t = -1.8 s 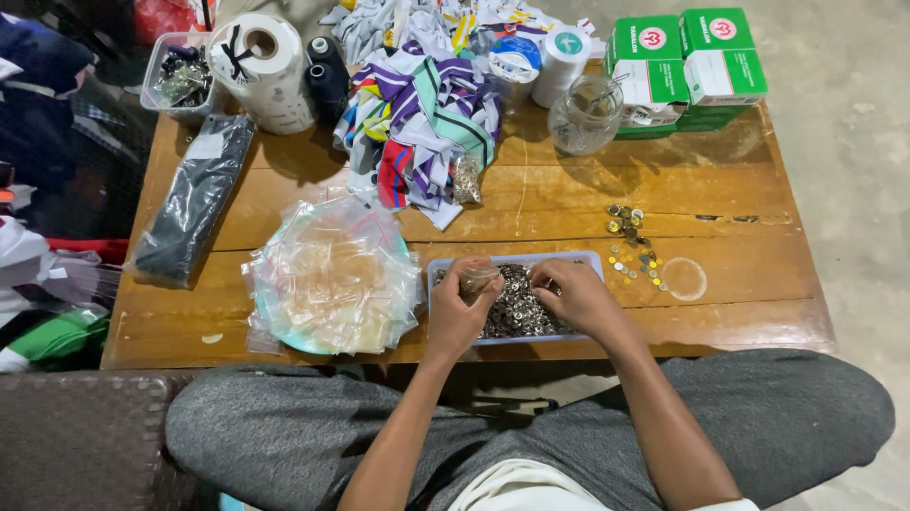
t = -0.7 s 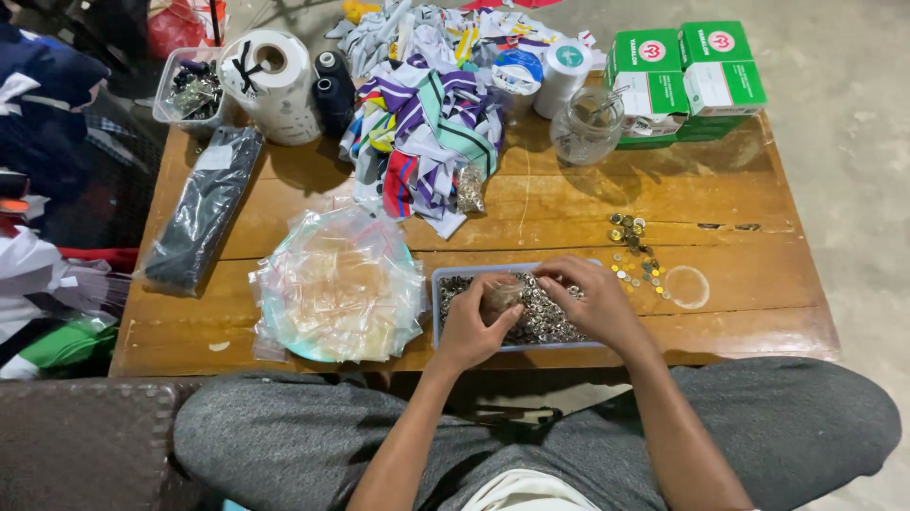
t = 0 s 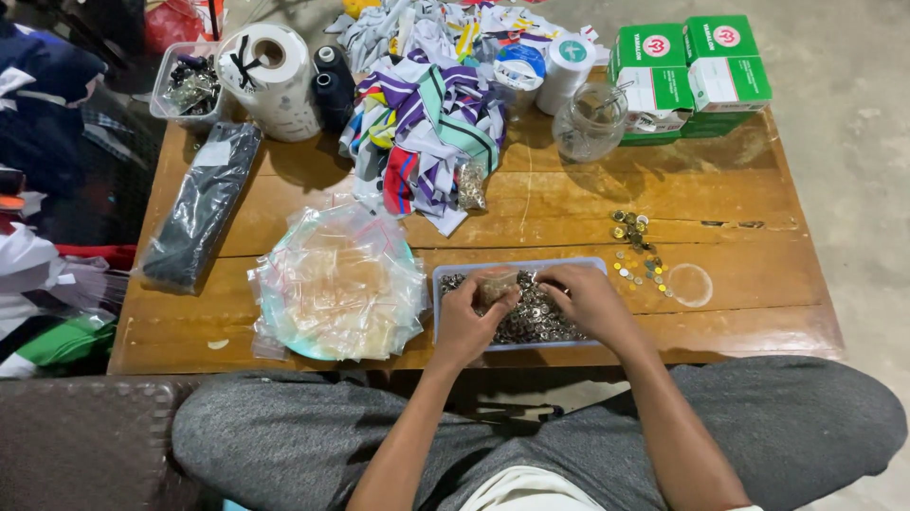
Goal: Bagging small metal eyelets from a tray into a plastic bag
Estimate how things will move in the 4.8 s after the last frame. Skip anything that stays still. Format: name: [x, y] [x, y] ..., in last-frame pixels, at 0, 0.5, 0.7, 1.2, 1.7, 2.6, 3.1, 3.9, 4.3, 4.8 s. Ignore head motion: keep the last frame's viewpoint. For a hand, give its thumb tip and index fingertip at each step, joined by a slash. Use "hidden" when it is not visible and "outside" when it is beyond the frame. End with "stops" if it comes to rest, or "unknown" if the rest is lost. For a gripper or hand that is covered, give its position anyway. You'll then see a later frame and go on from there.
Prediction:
left hand: [516, 296]/[504, 274] [510, 289]/[498, 280] [502, 283]/[499, 279] [500, 286]/[498, 277] [500, 287]/[498, 278] [507, 286]/[496, 274] [516, 316]/[515, 293] [512, 290]/[511, 288] stops
right hand: [541, 288]/[535, 281] [540, 287]/[539, 269] [542, 288]/[535, 270] [545, 287]/[535, 270] [554, 284]/[541, 272] [525, 287]/[525, 277] [521, 291]/[515, 284] [535, 304]/[527, 294] [544, 296]/[532, 285] [544, 297]/[533, 282]

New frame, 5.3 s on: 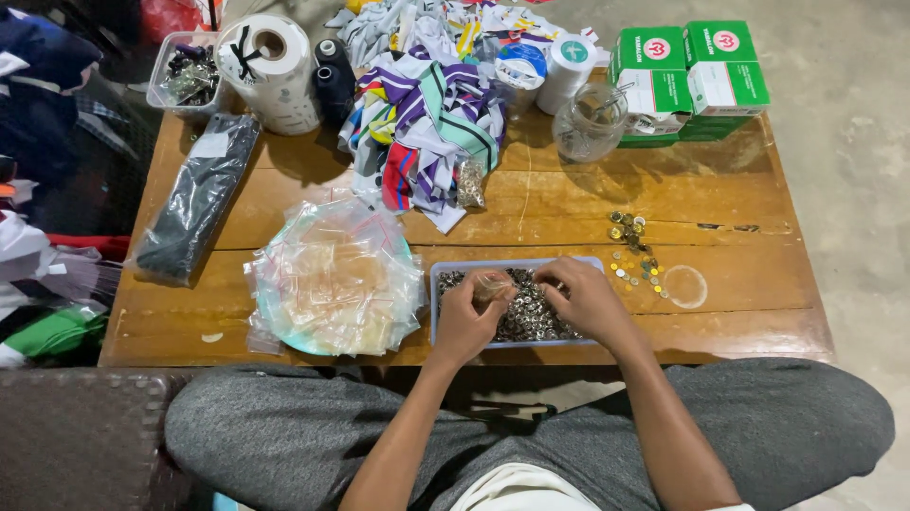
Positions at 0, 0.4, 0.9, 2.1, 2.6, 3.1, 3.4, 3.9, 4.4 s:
small clear plastic bag of eyelets: [491, 290] [459, 269] [453, 269] [496, 312] [483, 286] [484, 288] [490, 277] [503, 287] [516, 305]
left hand: [513, 288]/[507, 281] [492, 277]/[469, 252] [483, 271]/[458, 248] [510, 304]/[519, 298] [504, 286]/[498, 277] [506, 286]/[511, 272] [507, 290]/[501, 264] [521, 301]/[513, 276] [517, 323]/[525, 301]
right hand: [543, 288]/[532, 278] [501, 310]/[490, 295] [530, 298]/[525, 286] [533, 324]/[529, 300] [529, 299]/[522, 286] [534, 299]/[524, 291] [539, 288]/[542, 283] [537, 290]/[544, 281] [528, 287]/[524, 283]

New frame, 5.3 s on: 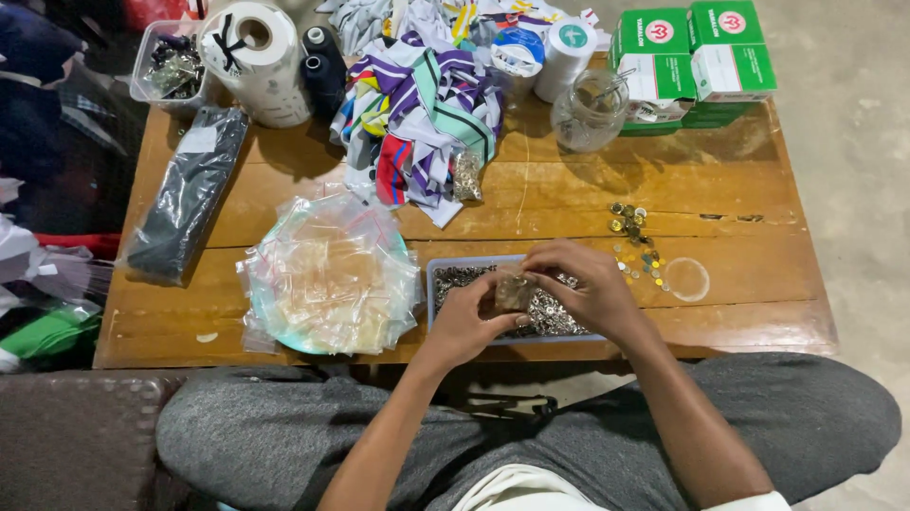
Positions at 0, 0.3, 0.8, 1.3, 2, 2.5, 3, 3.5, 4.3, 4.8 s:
small clear plastic bag of eyelets: [513, 292] [507, 287] [478, 270] [484, 275] [497, 292] [503, 295] [493, 292] [478, 285] [486, 293] [499, 301]
left hand: [530, 316]/[520, 282] [520, 307]/[514, 289] [488, 283]/[485, 277] [502, 288]/[483, 281] [520, 302]/[512, 281] [523, 309]/[512, 291] [515, 294]/[508, 285] [511, 288]/[491, 275] [510, 295]/[501, 285] [519, 317]/[517, 292]
right hand: [530, 276]/[523, 268] [524, 279]/[518, 271] [538, 281]/[529, 270] [520, 304]/[519, 292] [533, 274]/[525, 264] [529, 284]/[520, 277] [547, 276]/[537, 268] [535, 283]/[527, 271] [517, 290]/[519, 274] [524, 297]/[517, 284]

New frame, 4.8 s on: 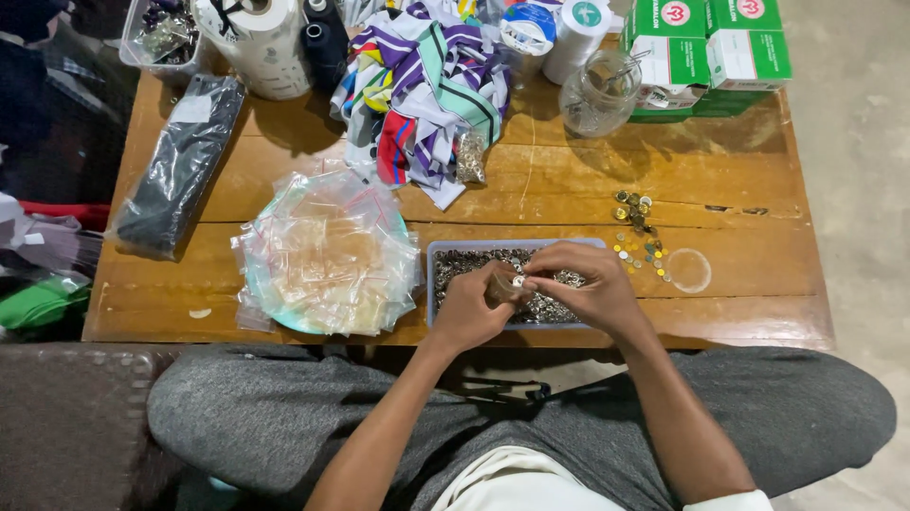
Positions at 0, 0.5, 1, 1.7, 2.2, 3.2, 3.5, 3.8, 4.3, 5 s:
small clear plastic bag of eyelets: [502, 287] [497, 284] [485, 271] [489, 269] [488, 269] [489, 275] [502, 284] [501, 283] [485, 261] [480, 263]
left hand: [521, 303]/[520, 278] [520, 287]/[510, 283] [506, 275]/[498, 259] [510, 280]/[497, 251] [506, 274]/[500, 254] [506, 279]/[506, 270] [515, 298]/[515, 273] [521, 297]/[516, 268] [496, 275]/[494, 247] [499, 271]/[492, 246]
right hand: [529, 283]/[523, 270] [556, 277]/[555, 264] [545, 279]/[542, 265] [546, 277]/[542, 260] [553, 271]/[550, 264] [541, 264]/[543, 261] [527, 267]/[526, 261] [549, 253]/[540, 250] [532, 271]/[523, 259] [517, 278]/[510, 267]

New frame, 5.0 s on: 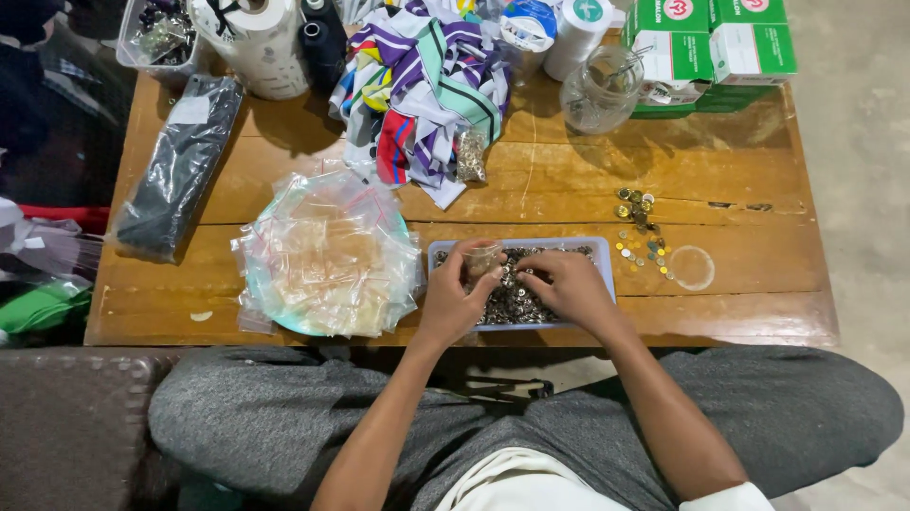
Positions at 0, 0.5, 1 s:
small clear plastic bag of eyelets: [482, 263] [503, 285] [505, 283]
left hand: [502, 271]/[494, 246] [516, 296]/[510, 280] [523, 299]/[512, 271]

